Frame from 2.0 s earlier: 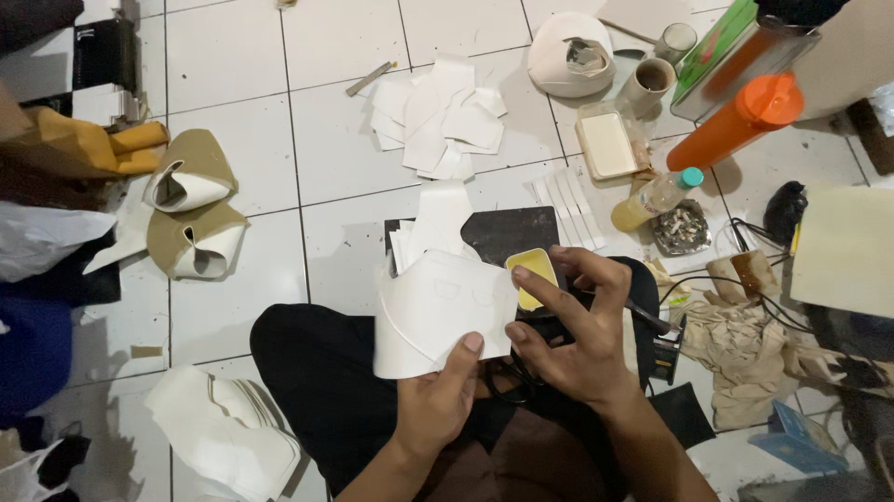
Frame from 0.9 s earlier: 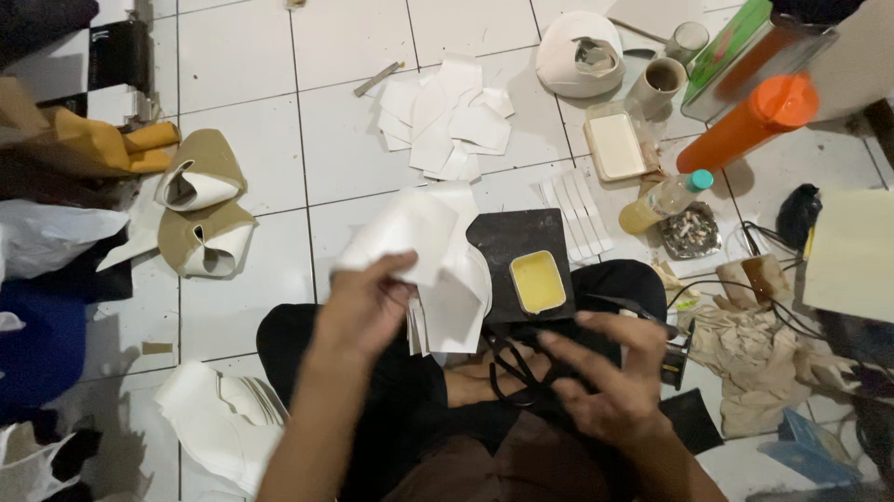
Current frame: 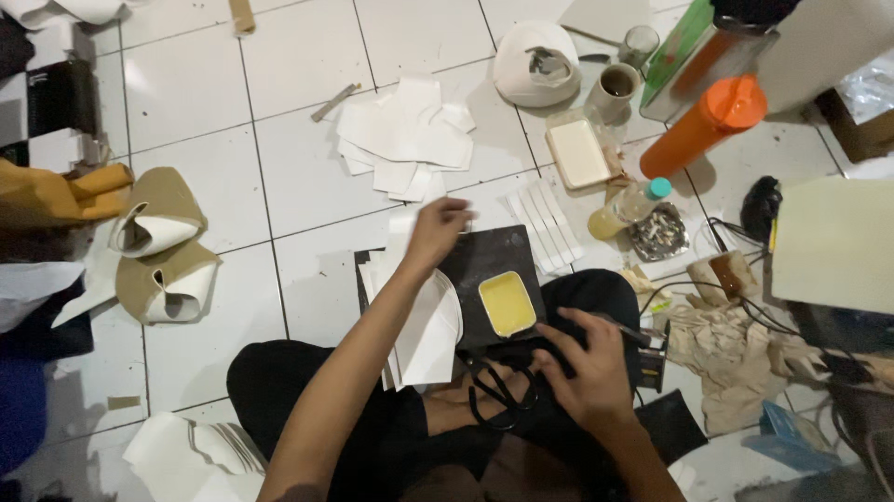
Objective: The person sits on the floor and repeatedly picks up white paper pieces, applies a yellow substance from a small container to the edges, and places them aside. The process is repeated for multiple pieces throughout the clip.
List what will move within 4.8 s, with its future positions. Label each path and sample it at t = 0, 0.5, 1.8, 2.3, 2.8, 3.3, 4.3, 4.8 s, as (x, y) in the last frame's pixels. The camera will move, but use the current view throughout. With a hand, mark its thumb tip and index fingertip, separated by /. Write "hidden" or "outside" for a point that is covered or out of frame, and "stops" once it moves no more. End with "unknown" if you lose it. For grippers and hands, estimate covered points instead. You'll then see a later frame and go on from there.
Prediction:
long white paper piece: (425, 304) (425, 296) (430, 447) (431, 443) (426, 428) (409, 344) (379, 359) (383, 356)
left hand: (469, 221)/(467, 212) (431, 245)/(394, 232) (469, 389)/(477, 389) (471, 388)/(471, 391) (460, 359)/(480, 360) (348, 268)/(365, 261) (298, 418)/(339, 322) (421, 381)/(397, 319)
right hand: (543, 361)/(543, 333) (491, 342)/(505, 318) (514, 389)/(489, 373) (520, 388)/(488, 384) (529, 397)/(497, 412) (561, 466)/(565, 319) (482, 347)/(543, 254) (469, 366)/(481, 324)

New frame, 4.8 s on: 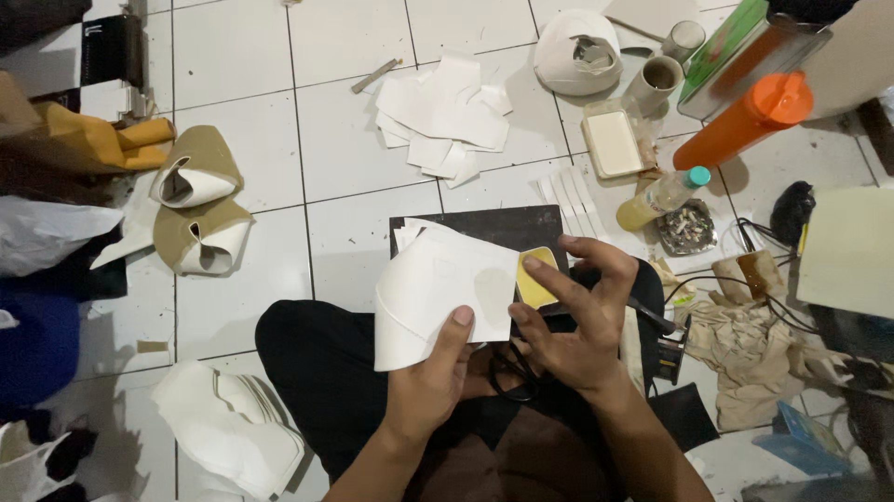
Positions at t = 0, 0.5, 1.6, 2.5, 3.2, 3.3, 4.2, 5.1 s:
long white paper piece: (437, 293) (436, 289) (389, 181) (444, 103) stops
stack of curved white paper pieces: (412, 231) (412, 231) (412, 231) (412, 231) (457, 271) (453, 275) stops
left hand: (470, 322)/(446, 267) (465, 317)/(430, 259) (387, 152)/(396, 155) (418, 211)/(414, 207) (425, 266)/(386, 253) (430, 274)/(394, 262) (447, 277)/(410, 264) (456, 272)/(423, 259)
right hand: (518, 310)/(534, 270) (514, 317)/(511, 269) (628, 347)/(616, 324) (564, 320)/(571, 289) (535, 326)/(540, 298) (539, 338)/(546, 310) (535, 324)/(548, 291) (534, 337)/(546, 314)

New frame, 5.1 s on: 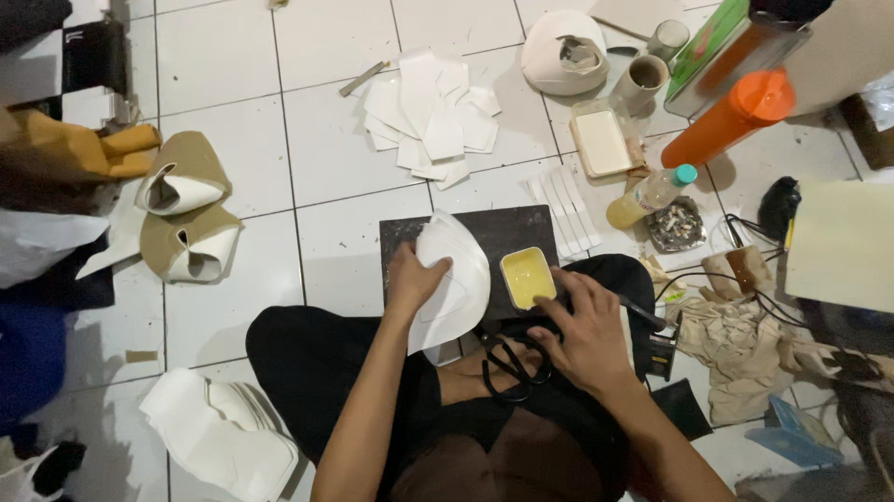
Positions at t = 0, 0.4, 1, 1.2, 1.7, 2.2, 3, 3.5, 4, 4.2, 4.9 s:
stack of curved white paper pieces: (447, 282) (343, 267) (427, 287) (430, 287) (439, 266) stops
curved notched white paper piece: hidden hidden hidden hidden (450, 272) (494, 368) (502, 360) (487, 367) (478, 366) (455, 363) (428, 352)
left hand: (448, 273)/(415, 261) (357, 269)/(325, 236) (462, 271)/(452, 238) (469, 273)/(460, 240) (450, 260)/(452, 252) (500, 329)/(511, 327) (504, 317)/(507, 329) (485, 300)/(486, 315) (473, 294)/(477, 307) (442, 292)/(445, 294) (399, 268)/(429, 272)
right hand: (527, 337)/(539, 314) (532, 337)/(541, 305) (535, 343)/(541, 312) (534, 339)/(544, 317) (543, 326)/(556, 325) (538, 356)/(518, 328) (560, 355)/(524, 331) (559, 369)/(522, 355) (562, 370)/(515, 360) (586, 349)/(567, 330) (500, 365)/(526, 270)

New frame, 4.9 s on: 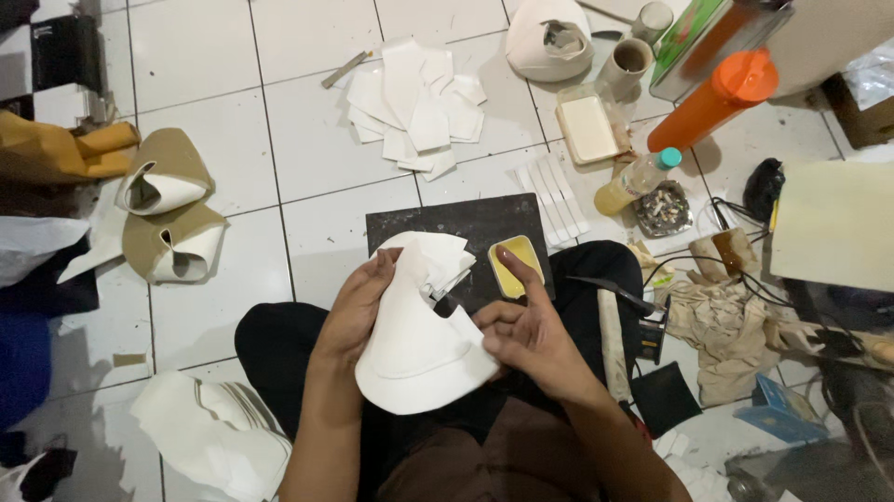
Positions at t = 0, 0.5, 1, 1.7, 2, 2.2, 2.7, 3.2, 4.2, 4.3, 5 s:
curved notched white paper piece: (416, 343) (404, 315) (403, 325) (402, 313) (398, 305) (407, 305) (406, 295) (375, 187) (332, 120) (344, 173) (346, 182)
left hand: (384, 259)/(416, 263) (449, 330)/(434, 284) (457, 341)/(441, 289) (449, 318)/(433, 278) (447, 309)/(423, 266) (453, 311)/(427, 269) (449, 301)/(423, 263) (394, 188)/(400, 199) (354, 156)/(348, 148) (369, 198)/(355, 192) (363, 234)/(356, 224)
right hand: (488, 353)/(512, 256) (494, 340)/(504, 288) (506, 335)/(487, 309) (518, 350)/(474, 344) (515, 351)/(480, 345) (517, 365)/(486, 345) (529, 359)/(492, 351) (588, 320)/(568, 309) (612, 307)/(603, 289) (612, 308)/(605, 290) (504, 311)/(517, 276)

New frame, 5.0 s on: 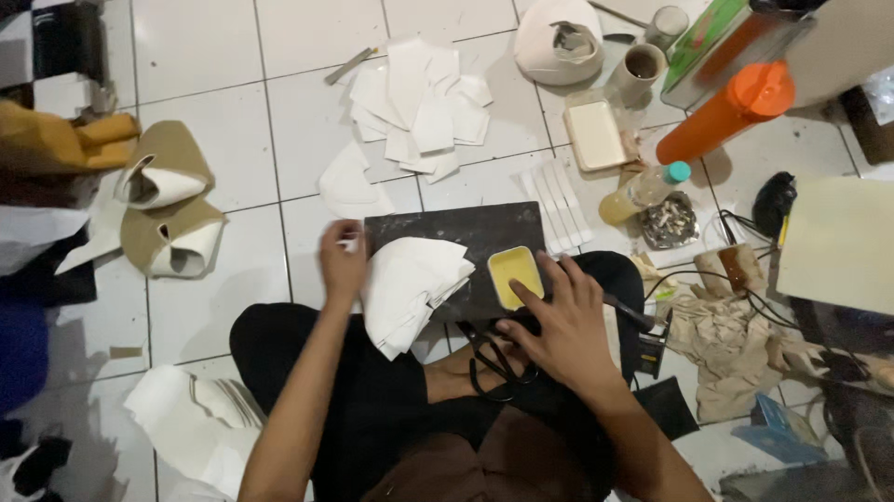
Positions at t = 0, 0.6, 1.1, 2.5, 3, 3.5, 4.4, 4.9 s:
curved notched white paper piece: hidden hidden (430, 268) (467, 402) (462, 413) (457, 412) (447, 406) (423, 288)
left hand: (363, 241)/(356, 231) (445, 287)/(438, 256) (441, 290)/(437, 267) (474, 345)/(477, 359) (457, 320)/(460, 334) (458, 317)/(457, 333) (445, 310)/(445, 324) (453, 363)/(440, 312)
right hand: (502, 330)/(516, 294) (502, 329)/(512, 302) (516, 344)/(528, 317) (520, 375)/(488, 346) (539, 396)/(489, 390) (546, 419)/(501, 404) (583, 430)/(557, 407) (480, 359)/(555, 285)

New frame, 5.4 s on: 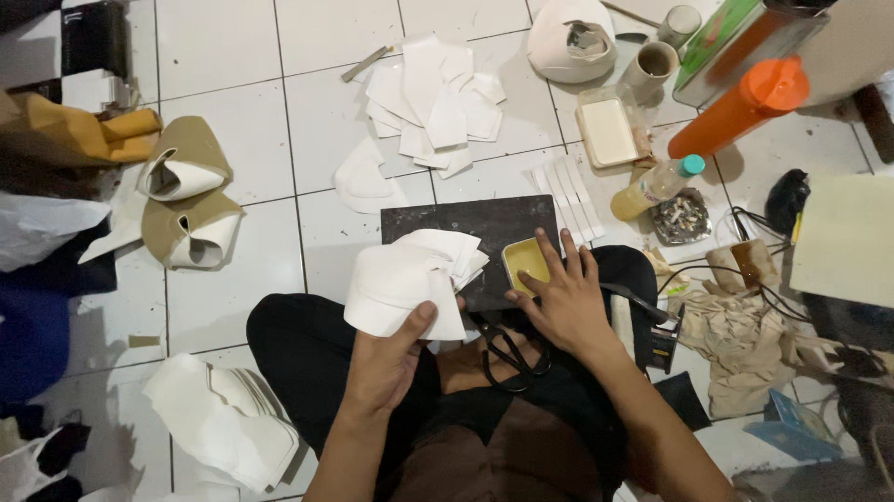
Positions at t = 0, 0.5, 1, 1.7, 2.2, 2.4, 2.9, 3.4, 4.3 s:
curved notched white paper piece: (400, 290) (419, 294) (443, 309) (432, 297) (390, 271) (300, 179) (344, 172) (355, 180) (355, 180)
left hand: (433, 311)/(431, 272) (452, 317)/(433, 266) (477, 338)/(463, 288) (467, 310)/(452, 270) (413, 272)/(397, 245) (324, 184)/(309, 176) (350, 178)/(349, 183) (364, 208)/(375, 229) (450, 269)/(441, 240)
right hand: (509, 303)/(522, 286) (554, 341)/(533, 310) (536, 341)/(515, 313) (539, 376)/(498, 345) (577, 393)/(544, 357) (629, 348)/(612, 297) (610, 320)/(611, 281) (564, 309)/(571, 269) (522, 331)/(531, 299)

